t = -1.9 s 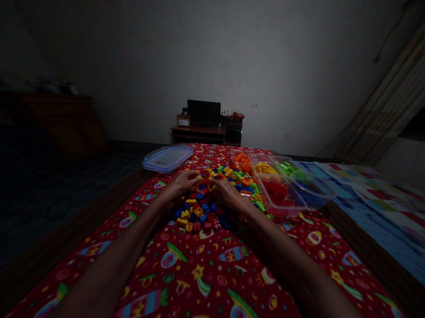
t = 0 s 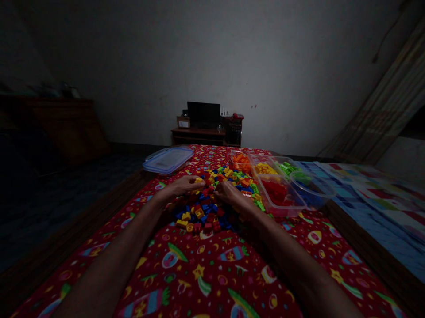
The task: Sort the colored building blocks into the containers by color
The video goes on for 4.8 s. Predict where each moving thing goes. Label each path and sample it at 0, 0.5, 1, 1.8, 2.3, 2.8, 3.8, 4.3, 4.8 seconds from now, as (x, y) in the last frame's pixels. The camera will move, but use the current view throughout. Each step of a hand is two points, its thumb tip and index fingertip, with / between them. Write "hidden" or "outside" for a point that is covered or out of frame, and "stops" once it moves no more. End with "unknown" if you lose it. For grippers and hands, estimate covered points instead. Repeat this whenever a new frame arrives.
handful of yellow blocks: (199, 181) (201, 180) (208, 177) (244, 170) (262, 167) (262, 167) hidden hidden hidden
pile of mixed colored blocks: (212, 202) (212, 202) (212, 202) (212, 202) (212, 202) (212, 201) (217, 206) (223, 205) (223, 205)
left hand: (206, 185)/(201, 190) (210, 182)/(206, 188) (212, 175)/(211, 173) (194, 167)/(194, 156) (182, 174)/(184, 172) unknown
right hand: (215, 194)/(217, 198) (213, 192)/(216, 196) (216, 173)/(207, 179) (245, 150)/(247, 157) (257, 156)/(262, 157) (203, 167)/(204, 167) (227, 184)/(219, 184) (239, 187)/(236, 187) (241, 184)/(239, 184)

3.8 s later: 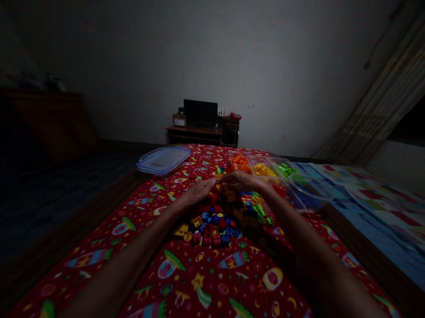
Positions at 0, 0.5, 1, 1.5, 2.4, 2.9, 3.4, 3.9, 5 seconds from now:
orange block: hidden hidden (236, 183) (234, 182) (230, 168) hidden hidden hidden hidden
left hand: (217, 181)/(222, 181) (223, 198)/(224, 192) (216, 191)/(217, 191) (214, 185)/(213, 189) (201, 184)/(203, 186) (202, 188)/(204, 184) (229, 202)/(232, 202) (221, 194)/(228, 190) (230, 191)/(231, 184)
right hand: (227, 186)/(219, 186) (239, 189)/(236, 190) (241, 186)/(239, 186) (232, 186)/(230, 183) (234, 176)/(230, 177) (234, 176)/(233, 176) (238, 199)/(235, 197) (237, 215)/(237, 211) (227, 184)/(226, 188)

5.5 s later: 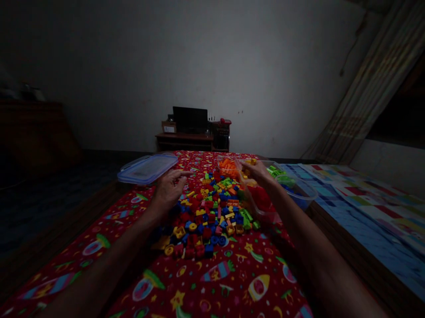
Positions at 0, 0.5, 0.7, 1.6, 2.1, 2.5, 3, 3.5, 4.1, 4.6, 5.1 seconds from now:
pile of mixed colored blocks: (207, 214) (207, 214) (207, 214) (212, 204) (209, 219) stops
small bunch of yellow blocks: (251, 163) (250, 172) hidden hidden hidden hidden hidden hidden hidden hidden hidden
handful of red blocks: hidden hidden hidden hidden hidden hidden hidden hidden hidden (213, 210) (221, 199)
left hand: (187, 177)/(194, 175) (185, 180)/(193, 178) (188, 181)/(193, 178) (198, 227)/(195, 197) (202, 184)/(204, 183) (200, 205)/(206, 198) (199, 204)/(201, 201) (206, 216)/(212, 210) (215, 214)/(222, 211) (215, 217)/(218, 214) (218, 193)/(221, 190)
right hand: (240, 164)/(243, 169) (254, 157)/(253, 158) (239, 167)/(235, 169) (199, 229)/(194, 217) (221, 190)/(219, 191) (218, 214)/(213, 210) (222, 202)/(218, 197) (228, 213)/(224, 213) (229, 211)/(225, 212) (226, 194)/(226, 190) (215, 185)/(214, 189)

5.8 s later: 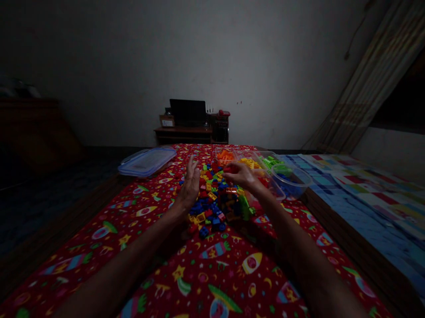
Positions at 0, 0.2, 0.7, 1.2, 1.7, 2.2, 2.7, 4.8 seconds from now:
handful of red blocks: (230, 170) (255, 179) (260, 183) hidden hidden hidden hidden hidden
handful of red blocks: hidden hidden hidden hidden hidden (199, 193) (196, 191) (213, 187)
left hand: (197, 169)/(195, 156) (187, 166)/(185, 155) (195, 183)/(198, 175) (202, 191)/(205, 193) (197, 193)/(199, 186) (201, 198)/(203, 196) (198, 197)/(200, 193) (208, 178)/(211, 167)
right hand: (222, 175)/(224, 173) (250, 180)/(249, 178) (226, 179)/(223, 179) (223, 194)/(218, 193) (216, 194)/(208, 191) (220, 197)/(212, 194) (215, 189)/(212, 188) unknown

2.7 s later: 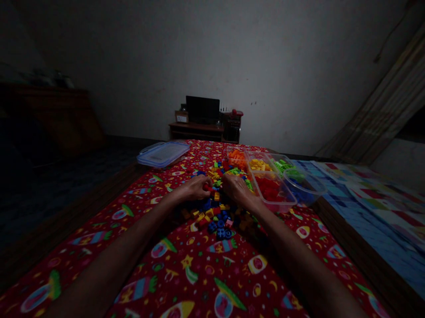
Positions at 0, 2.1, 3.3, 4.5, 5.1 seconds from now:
pile of mixed colored blocks: (218, 201) (218, 201) (218, 201) (230, 187) (228, 183)
handful of red blocks: (207, 186) (224, 184) (271, 188) hidden hidden
left hand: (208, 192)/(211, 189) (221, 175)/(224, 164) (208, 163)/(200, 143) (248, 216)/(253, 199) (236, 208)/(240, 206)

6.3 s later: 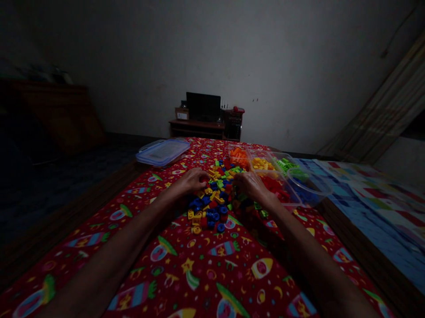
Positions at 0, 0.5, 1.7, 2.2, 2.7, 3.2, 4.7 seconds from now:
handful of red blocks: (203, 178) (193, 172) (198, 189) (194, 186) (197, 187) (200, 188) (207, 183)
left hand: (204, 183)/(209, 181) (206, 177)/(203, 175) (198, 197)/(204, 194) (195, 195)/(200, 191) (194, 194)/(201, 190) (204, 193)/(205, 186) (210, 190)/(216, 182)
right hand: (237, 182)/(236, 186) (230, 197)/(230, 193) (224, 192)/(221, 192) (219, 205)/(216, 205) (232, 192)/(227, 192) (224, 198)/(221, 198) (212, 185)/(210, 179)

